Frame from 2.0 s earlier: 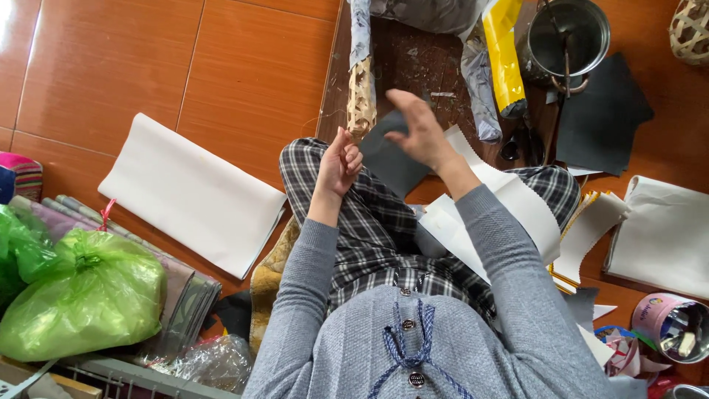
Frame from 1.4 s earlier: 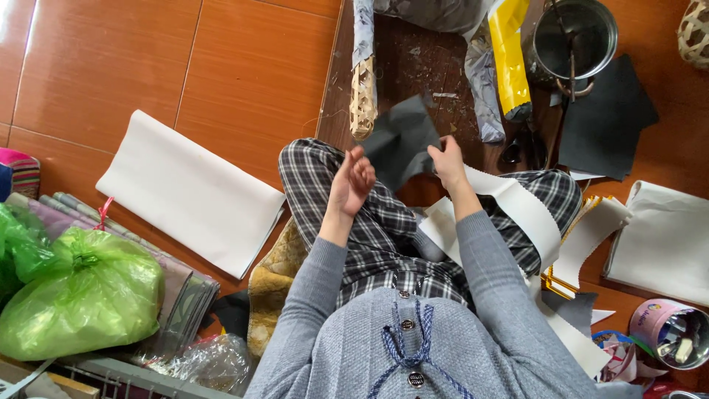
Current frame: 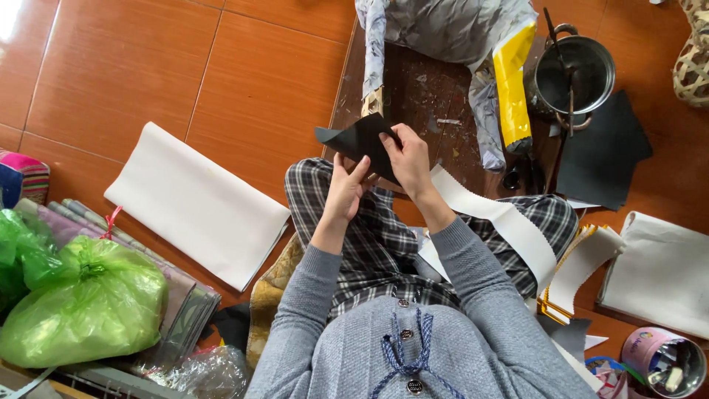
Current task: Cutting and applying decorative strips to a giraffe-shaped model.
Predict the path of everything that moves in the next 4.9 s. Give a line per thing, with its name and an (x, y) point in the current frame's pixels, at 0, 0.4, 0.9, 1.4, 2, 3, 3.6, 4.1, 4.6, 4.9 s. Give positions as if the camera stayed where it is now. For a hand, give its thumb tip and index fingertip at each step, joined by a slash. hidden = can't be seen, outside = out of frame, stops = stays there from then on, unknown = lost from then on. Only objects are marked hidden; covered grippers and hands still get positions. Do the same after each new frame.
paper-covered bamboo giraffe model: (438, 28) (438, 28) (434, 31) (438, 39) (435, 40) (437, 41) (436, 40) (450, 16) (454, 19) (457, 25)
black paper square: (363, 142) (370, 141) (376, 152) (394, 155) (391, 147) (378, 148) (378, 150) (378, 152) (370, 160) (373, 172)
yellow strip with white backing: (504, 218) (504, 218) (504, 218) (504, 218) (504, 218) (504, 218) (504, 218) (497, 234) (570, 169) (558, 150)
left hand: (368, 156)/(347, 141) (374, 130)/(351, 124) (390, 123)/(357, 102) (397, 132)/(376, 117) (401, 131)/(381, 118) (396, 123)/(385, 119) (393, 129)/(382, 125) (391, 133)/(382, 127) (385, 143)/(379, 128) (387, 154)/(385, 137)
right hand: (382, 134)/(385, 140) (381, 131)/(387, 121) (383, 129)/(388, 118) (395, 208)/(387, 191) (388, 160)/(398, 144) (396, 127)/(389, 124) (432, 161)/(433, 153) (451, 172)/(455, 180) (570, 102)/(568, 94) (573, 66)/(580, 62)

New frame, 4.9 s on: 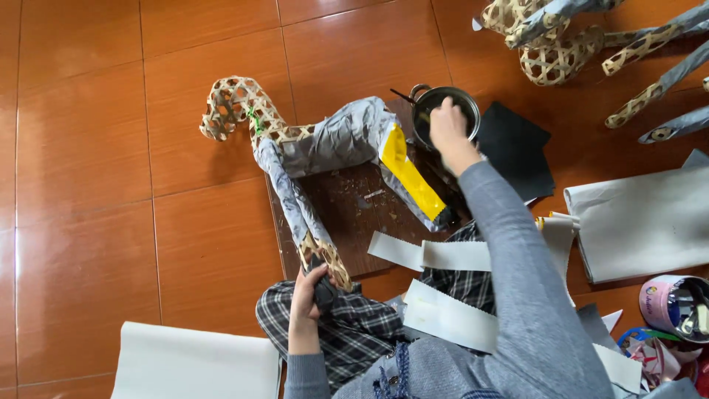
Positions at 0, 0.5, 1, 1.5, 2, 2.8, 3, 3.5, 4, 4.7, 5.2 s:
paper-covered bamboo giraffe model: (327, 144) (329, 146) (319, 153) (315, 167) (315, 167) (315, 167) (317, 161) (314, 162) (320, 166) (326, 173) (333, 166)
black paper square: (322, 287) (327, 287) (325, 280) (327, 309) stops
yellow strip with white backing: (451, 204) (444, 174) (402, 271) (297, 354) (311, 320) (340, 284) (335, 285) (296, 317) (295, 347) (280, 317) (330, 284)
left hand: (326, 266)/(319, 250) (330, 266)/(321, 252) (315, 252)/(318, 251) (263, 311)/(294, 297) (296, 284)/(301, 285) (304, 288)/(299, 277) (328, 272)/(310, 268) (327, 273)/(311, 269) (317, 286)/(308, 270) (342, 225)/(333, 199) (344, 258)/(318, 251)
right hand: (436, 122)/(439, 116) (433, 128)/(422, 116) (368, 236)/(361, 221) (312, 294)/(292, 288) (345, 301)/(347, 314) (337, 267)/(343, 257) (336, 269)/(339, 262) (336, 260)/(330, 259) (315, 258)/(311, 259) (320, 286)/(330, 251) (334, 250)/(340, 263)

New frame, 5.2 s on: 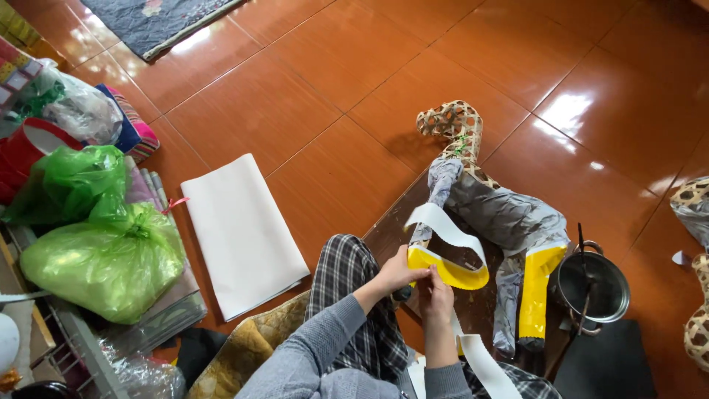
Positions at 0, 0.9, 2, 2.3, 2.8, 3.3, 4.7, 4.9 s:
yellow strip with white backing: (454, 266) (416, 241) (449, 204) (434, 245) (424, 249) (414, 261) (413, 263) (416, 258)
left hand: (434, 270)/(414, 247) (422, 264)/(402, 227) (457, 231)/(455, 219) (432, 250)/(413, 225) (423, 258)/(411, 234) (432, 260)/(412, 217) (439, 252)/(420, 216) (433, 243)/(411, 203)
right hand: (433, 257)/(425, 270) (420, 233)/(408, 236) (409, 257)/(428, 241) (435, 243)/(430, 247) (431, 249)/(428, 243) (421, 225)/(411, 229) (416, 218)/(420, 221) (420, 214)/(421, 218)

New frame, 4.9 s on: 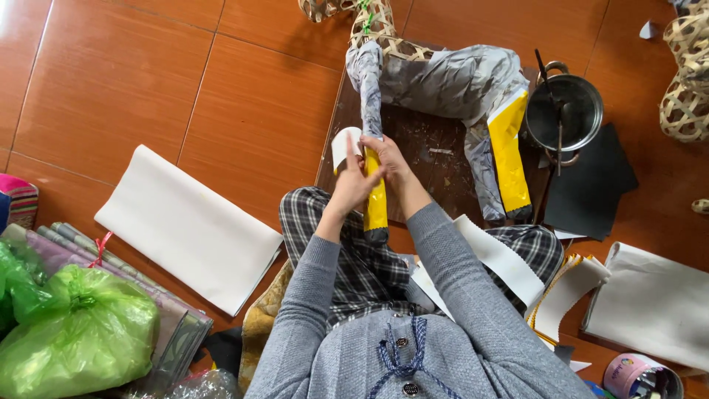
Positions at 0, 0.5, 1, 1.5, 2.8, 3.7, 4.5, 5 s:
wooden glue stick: (559, 142) (559, 142) (559, 142) (559, 142) (573, 128) (385, 143) (380, 138) (550, 131)
left hand: (383, 167)/(340, 131) (382, 114)/(355, 82) (378, 140)/(360, 126) (357, 122)/(324, 92) (365, 118)/(364, 106) (343, 118)/(349, 106) (316, 124)/(345, 111) (370, 128)/(354, 106)
right hand: (358, 135)/(361, 136) (389, 127)/(382, 128) (391, 129)/(380, 144) (361, 106)/(357, 117) (567, 146)/(566, 146) (414, 169)/(401, 153) (399, 174)/(391, 156) (550, 166)/(548, 154)

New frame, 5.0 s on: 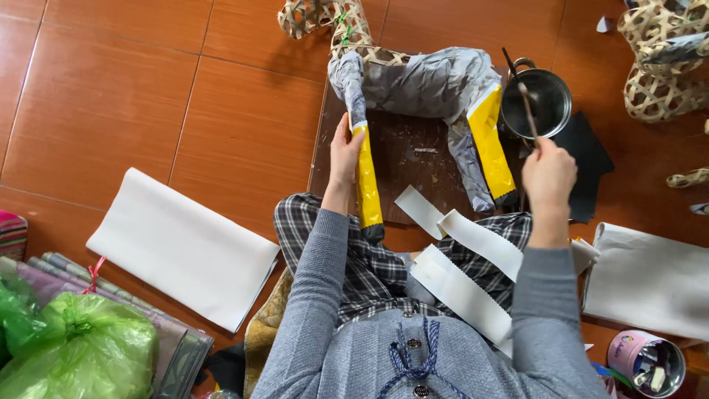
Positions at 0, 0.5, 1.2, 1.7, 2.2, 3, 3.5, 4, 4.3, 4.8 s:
paper-covered bamboo giraffe model: (408, 84) (411, 84) (413, 79) (411, 81) (411, 79) (412, 80) (427, 78) outside (379, 45) (373, 78)
yellow strip with white backing: (367, 177) (371, 182) (367, 168) (369, 170) (368, 168) (367, 166) (458, 174) stops
left hand: (362, 131)/(345, 111) (372, 139)/(365, 107) (373, 159)/(347, 142) (364, 140)/(353, 132) (364, 143)/(349, 134) (380, 175)/(360, 164) (358, 179)/(344, 167) (317, 162)/(344, 134) (415, 172)/(397, 139) (414, 170)/(392, 149)
right hand: (535, 151)/(532, 141) (405, 142)/(398, 136) (368, 117)/(357, 126) (360, 126)/(369, 131) (366, 123)/(371, 128) (368, 111)/(348, 130) (383, 183)/(370, 183) (477, 183)/(445, 163) (523, 192)/(525, 196) (531, 201)/(539, 198)

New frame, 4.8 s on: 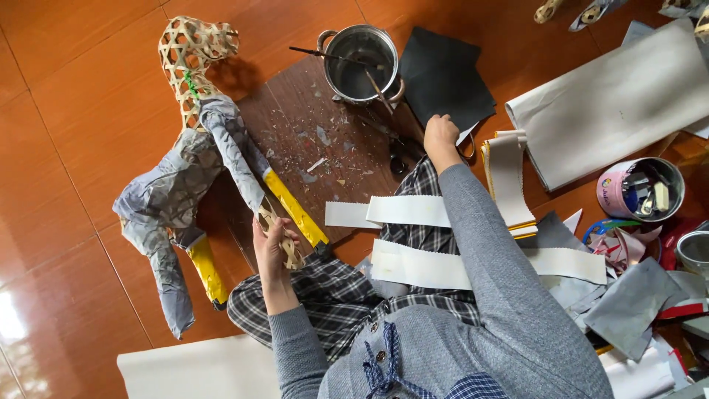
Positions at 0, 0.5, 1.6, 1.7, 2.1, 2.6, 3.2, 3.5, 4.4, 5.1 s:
paper-covered bamboo giraffe model: (183, 177) (176, 182) (167, 202) (167, 202) (167, 202) (167, 202) (166, 201) (162, 204) (166, 199) (162, 190)
black paper square: (445, 80) (440, 80) (306, 263) (298, 263) (293, 265) (262, 268) (277, 253) (287, 255) (284, 243) (280, 249)
left hand: (279, 216)/(258, 207) (262, 242)/(272, 229) (281, 280)/(281, 270) (270, 282)/(275, 271) (272, 272)/(290, 261) (281, 273)/(268, 263) (273, 239)/(252, 232) (282, 237)/(238, 222) (281, 234)/(254, 219) (281, 229)/(272, 230)
right hand: (434, 133)/(438, 124) (434, 121)/(442, 121) (329, 238)/(321, 217) (326, 236)/(317, 216) (315, 277)/(295, 243) (267, 253)/(274, 251) (266, 243)/(265, 232) (260, 244)/(262, 234) (283, 248)/(281, 228) (326, 212)/(326, 204)

